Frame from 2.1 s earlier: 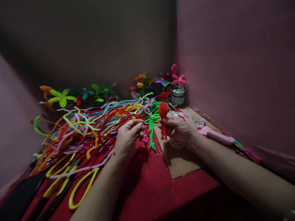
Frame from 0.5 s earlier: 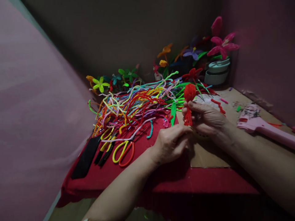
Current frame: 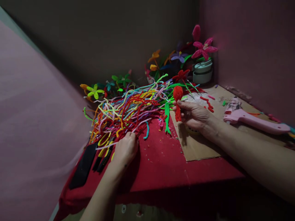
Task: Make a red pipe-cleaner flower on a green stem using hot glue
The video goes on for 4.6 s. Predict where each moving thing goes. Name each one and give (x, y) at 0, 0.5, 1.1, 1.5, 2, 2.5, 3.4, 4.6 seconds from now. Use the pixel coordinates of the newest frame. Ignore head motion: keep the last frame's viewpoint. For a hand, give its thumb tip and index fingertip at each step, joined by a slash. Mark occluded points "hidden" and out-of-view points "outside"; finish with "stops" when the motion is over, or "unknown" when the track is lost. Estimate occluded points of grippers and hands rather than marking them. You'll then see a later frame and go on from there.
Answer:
left hand: (136, 138)/(137, 139) (133, 133)/(134, 133) (134, 138)/(134, 141) (136, 117)/(133, 118) (155, 111)/(153, 110) (171, 121)/(172, 120) (171, 121)/(170, 120) (169, 123)/(170, 122)
right hand: (176, 102)/(178, 102) (173, 105)/(174, 105) (173, 106)/(173, 106) (173, 106)/(173, 107) (174, 105)/(174, 105) (175, 103)/(176, 102) (173, 104)/(172, 104) (170, 109)/(167, 107)

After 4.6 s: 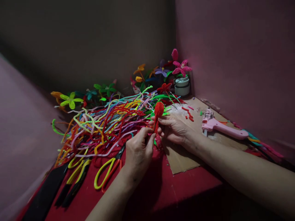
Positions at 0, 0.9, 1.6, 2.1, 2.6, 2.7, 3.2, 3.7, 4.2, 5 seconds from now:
red pipe-cleaner flower bud: (159, 112) (157, 115) (156, 116) (155, 117) (154, 120) (155, 119) (155, 121) (159, 116) stops
left hand: (155, 135)/(156, 134) (152, 134)/(154, 134) (149, 133)/(151, 133) (150, 136)/(150, 137) (147, 136)/(149, 139) (147, 136)/(149, 139) (148, 138)/(150, 142) (149, 134)/(148, 138) (155, 136)/(155, 136) (154, 135)/(155, 133)
right hand: (156, 120)/(153, 118) (157, 122)/(153, 121) (158, 123)/(153, 122) (157, 125)/(154, 125) (158, 128)/(155, 126) (158, 129)/(155, 125) (158, 130)/(156, 126) (158, 124)/(161, 122) (159, 124)/(158, 123) (154, 123)/(155, 124)

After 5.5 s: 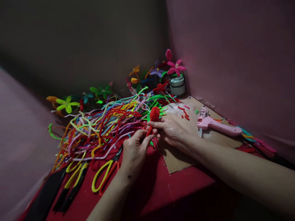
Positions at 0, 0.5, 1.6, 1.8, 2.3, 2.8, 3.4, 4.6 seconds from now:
left hand: (153, 135)/(152, 135) (151, 137)/(150, 138) (147, 131)/(147, 137) (148, 131)/(147, 139) (147, 135)/(149, 135) (148, 135)/(151, 135) (150, 135)/(147, 138) (154, 129)/(153, 124)
right hand: (148, 123)/(151, 125) (148, 124)/(150, 126) (147, 130)/(146, 128) (147, 130)/(149, 130) (147, 127)/(148, 126) (147, 125)/(149, 125) (149, 120)/(152, 123) (150, 124)/(153, 122)

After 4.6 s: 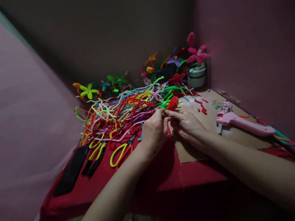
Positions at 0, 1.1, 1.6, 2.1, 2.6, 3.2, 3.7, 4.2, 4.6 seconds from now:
red pipe-cleaner flower bud: (173, 104) (174, 104) (174, 104) (167, 102) (160, 98) (167, 101) (166, 100) (172, 103) (169, 102)
left hand: (168, 118)/(168, 113) (166, 115)/(168, 114) (169, 114)/(170, 113) (164, 111)/(163, 113) (159, 109)/(155, 113) (165, 111)/(165, 114) (161, 112)/(162, 110) (165, 115)/(167, 114) (163, 115)/(165, 111)
right hand: (166, 113)/(168, 111) (168, 107)/(173, 114) (168, 108)/(174, 112) (166, 115)/(165, 109) (168, 106)/(168, 110) (166, 110)/(163, 111) (165, 110)/(163, 111) (166, 109)/(166, 111) (169, 107)/(168, 105)

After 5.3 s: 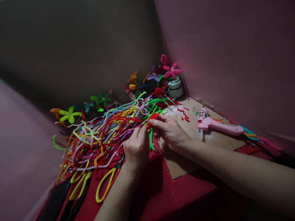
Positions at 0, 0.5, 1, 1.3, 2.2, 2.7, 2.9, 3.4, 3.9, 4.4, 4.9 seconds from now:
red pipe-cleaner flower bud: (153, 120) (147, 118) (128, 119) (128, 115) (122, 115) (124, 115) (121, 114) (122, 115) (124, 115) (129, 116) (127, 116)
thin dark green wire stem: hidden hidden (138, 151) (134, 151) (126, 152) (127, 151) (128, 150) (128, 149) (133, 147) (132, 150) (129, 150)
yellow tape roll: hidden hidden hidden hidden (170, 140) (173, 136) (160, 137) (141, 133) (143, 136) (145, 136) (146, 133)
left hand: (148, 132)/(149, 127) (145, 129)/(147, 130) (131, 128)/(135, 134) (131, 125)/(133, 129) (126, 124)/(126, 130) (128, 124)/(129, 128) (126, 124)/(127, 128) (126, 124)/(130, 125) (130, 123)/(131, 126) (134, 126)/(137, 126) (132, 125)/(134, 125)
right hand: (151, 121)/(152, 122) (149, 124)/(146, 119) (151, 118)/(154, 120) (157, 110)/(160, 119) (160, 92)/(165, 107) (172, 139)/(166, 121) (165, 142)/(157, 121) (152, 132)/(141, 116) (151, 135)/(145, 119) (153, 135)/(146, 118) (155, 133)/(148, 117)

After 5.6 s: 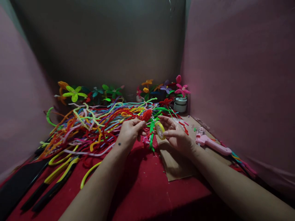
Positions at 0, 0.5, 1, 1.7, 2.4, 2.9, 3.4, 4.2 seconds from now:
red pipe-cleaner flower bud: (147, 115) (151, 112) (145, 110) (157, 117) (151, 112) (149, 115) (159, 118) (160, 120)
thin dark green wire stem: (140, 142) (142, 142) (134, 141) (140, 141) (146, 141) hidden hidden hidden
left hand: (148, 121)/(148, 126) (151, 121)/(154, 123) (147, 118)/(148, 122) (155, 125)/(155, 129) (154, 122)/(153, 126) (152, 121)/(150, 126) (160, 127)/(159, 130) (157, 127)/(158, 131)
right hand: (164, 135)/(162, 118) (160, 139)/(159, 119) (159, 138)/(159, 118) (157, 142)/(156, 119) (156, 133)/(155, 134) (160, 126)/(160, 130) (160, 126)/(158, 130) (159, 127)/(156, 130)

